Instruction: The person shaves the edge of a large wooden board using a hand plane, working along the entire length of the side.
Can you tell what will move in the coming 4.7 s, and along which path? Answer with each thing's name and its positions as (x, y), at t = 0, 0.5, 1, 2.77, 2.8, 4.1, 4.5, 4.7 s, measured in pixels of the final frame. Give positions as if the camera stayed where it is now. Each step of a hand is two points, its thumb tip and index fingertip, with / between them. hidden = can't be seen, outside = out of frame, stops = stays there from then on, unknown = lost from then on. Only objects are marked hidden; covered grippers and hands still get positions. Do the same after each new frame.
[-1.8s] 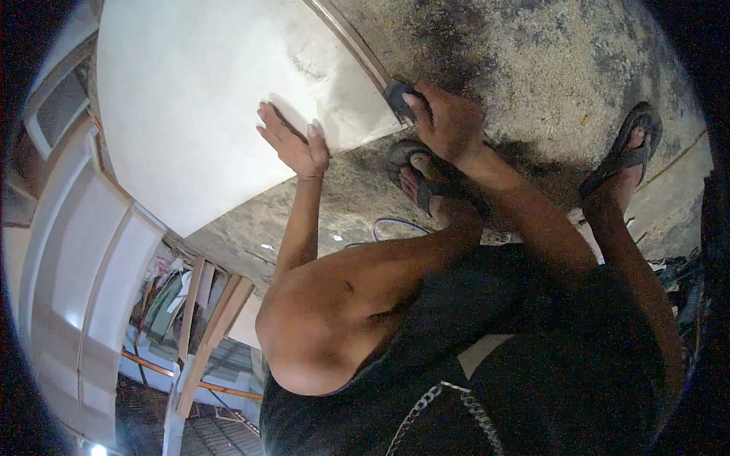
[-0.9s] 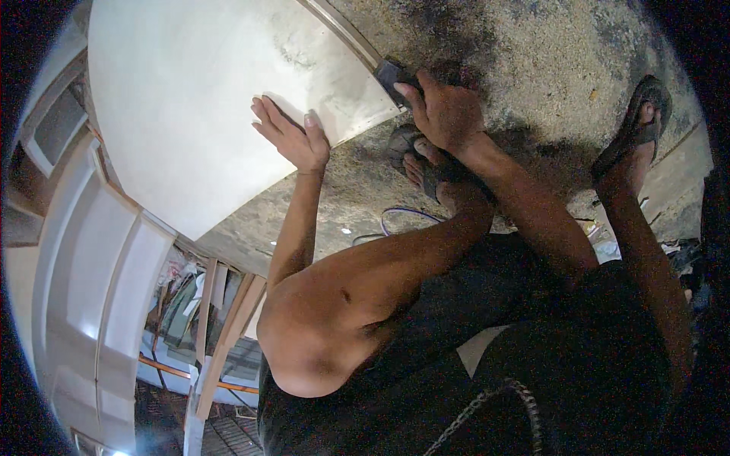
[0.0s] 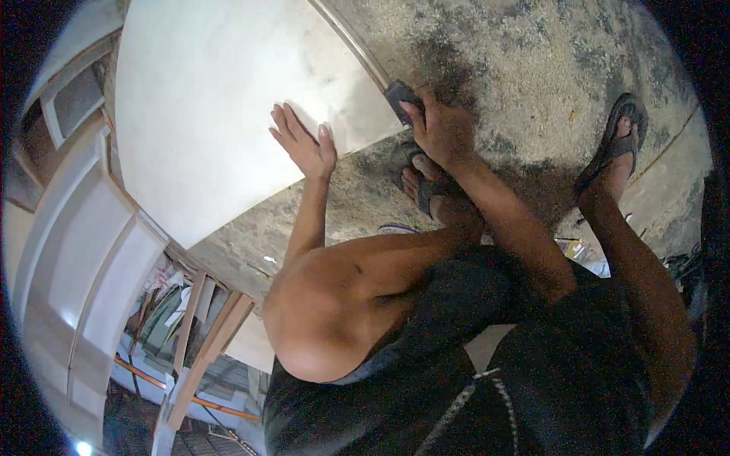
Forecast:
dark metal hand plane blade: (403, 100) (396, 100) (399, 97) (371, 62) (371, 62) (425, 73) (443, 83) (426, 47)
large white plywood board: (234, 103) (234, 103) (234, 103) (234, 103) (234, 103) (234, 103) (234, 103) (206, 110)
left hand: (325, 121)/(285, 102) (403, 144)/(340, 93) (395, 130)/(399, 110) (397, 133)/(401, 128) (398, 132)/(401, 127) (385, 131)/(386, 115) (360, 141)/(321, 157) (368, 150)/(365, 145)
right hand: (407, 103)/(418, 90) (400, 96)/(411, 92) (404, 99)/(410, 90) (367, 56)/(382, 52) (367, 56)/(382, 52) (420, 63)/(423, 57) (430, 80)/(428, 68) (414, 31)/(418, 24)

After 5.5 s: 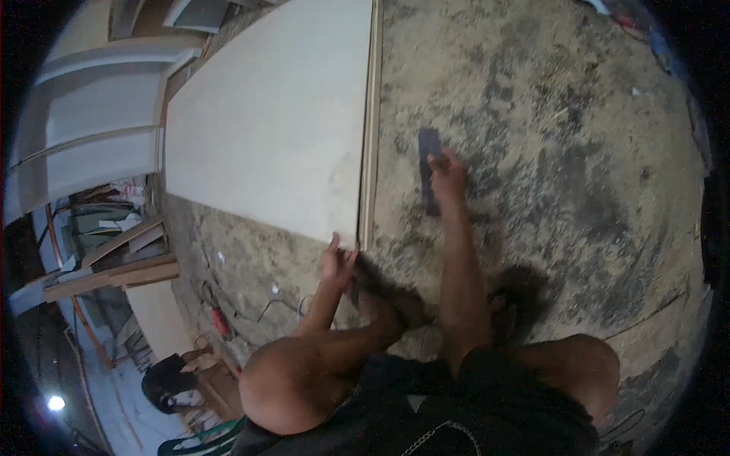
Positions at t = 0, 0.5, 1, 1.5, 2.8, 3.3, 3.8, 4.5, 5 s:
dark metal hand plane blade: (429, 163) (393, 175) (401, 180) (408, 158) (313, 234) (298, 224) (288, 215) (272, 217) (271, 221)
large white plywood board: (279, 125) (281, 144) (276, 159) (289, 173) (225, 208) (225, 208) (225, 208) (228, 193) (232, 190)
left hand: (339, 228)/(350, 227) (333, 229)/(347, 224) (334, 228)/(347, 222) (327, 227)/(336, 222) (290, 205)/(303, 205) (269, 211)/(278, 206) (289, 223)/(293, 220) (264, 223)/(270, 226) (274, 228)/(269, 228)
right hand: (435, 149)/(446, 146) (394, 172)/(402, 159) (393, 169)/(404, 164) (387, 155)/(402, 149) (308, 238)/(314, 225) (289, 219)/(292, 215) (288, 211)/(290, 212) (307, 197)/(312, 205) (315, 201)/(323, 202)

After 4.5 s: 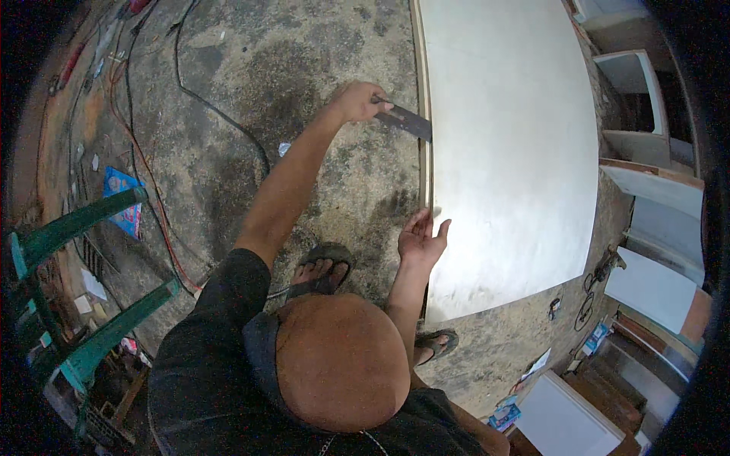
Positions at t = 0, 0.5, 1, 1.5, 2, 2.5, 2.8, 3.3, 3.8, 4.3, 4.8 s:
dark metal hand plane blade: (403, 119) (406, 129) (385, 112) (401, 117) (406, 118) (409, 89) (408, 83) (410, 84) (386, 81) (403, 85) (403, 86)
left hand: (395, 106)/(380, 100) (396, 136)/(387, 113) (383, 121)/(365, 105) (399, 127)/(381, 110) (401, 121)/(384, 107) (407, 84)/(387, 83) (405, 76)/(385, 75) (404, 76)/(400, 51) (381, 93)/(374, 69) (403, 97)/(392, 70) (401, 98)/(391, 73)
right hand: (453, 220)/(433, 208) (447, 229)/(434, 219) (449, 230)/(436, 220) (448, 231)/(437, 221) (447, 231)/(436, 221) (447, 231)/(435, 221) (447, 232)/(436, 223) (447, 231)/(434, 222) (449, 234)/(437, 228) stops

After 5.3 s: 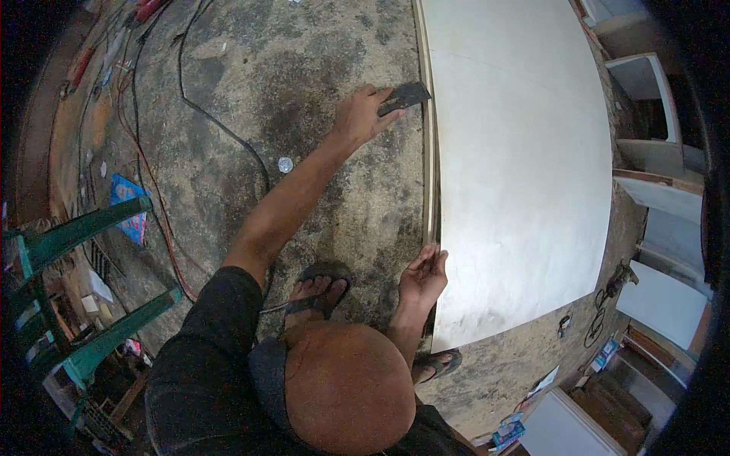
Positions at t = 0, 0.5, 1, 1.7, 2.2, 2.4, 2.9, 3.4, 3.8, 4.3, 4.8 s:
dark metal hand plane blade: (403, 99) (406, 101) (428, 97) (413, 80) (417, 82) (415, 77) (408, 70) (379, 80) (462, 178) (535, 347) (562, 307)
large white plywood board: (521, 165) (518, 163) (525, 173) (512, 155) (511, 161) (507, 159) (506, 154) (503, 139) stops
left hand: (402, 110)/(389, 85) (406, 117)/(393, 90) (419, 101)/(404, 91) (419, 93)/(405, 83) (421, 94)/(403, 80) (418, 92)/(402, 71) (413, 75)/(399, 60) (375, 78)/(372, 67) (443, 189)/(459, 163) (509, 301)/(515, 274) (390, 339)/(406, 317)
right hand: (449, 251)/(437, 247) (448, 250)/(436, 241) (448, 251)/(437, 242) (445, 251)/(434, 242) (442, 252)/(432, 244) (440, 253)/(429, 245) (440, 253)/(429, 244) (429, 242)/(416, 232) (451, 214)/(437, 192) (542, 344)/(539, 337) (564, 299)/(561, 301)

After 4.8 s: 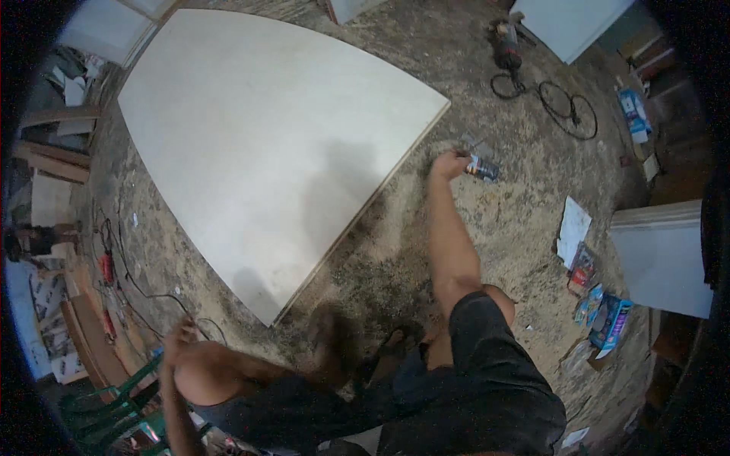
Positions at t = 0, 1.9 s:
dark metal hand plane blade: (468, 152) (399, 162)
left hand: (197, 332)/(196, 317) (205, 282)/(193, 268)
right hand: (454, 146)/(460, 149) (399, 180)/(402, 170)

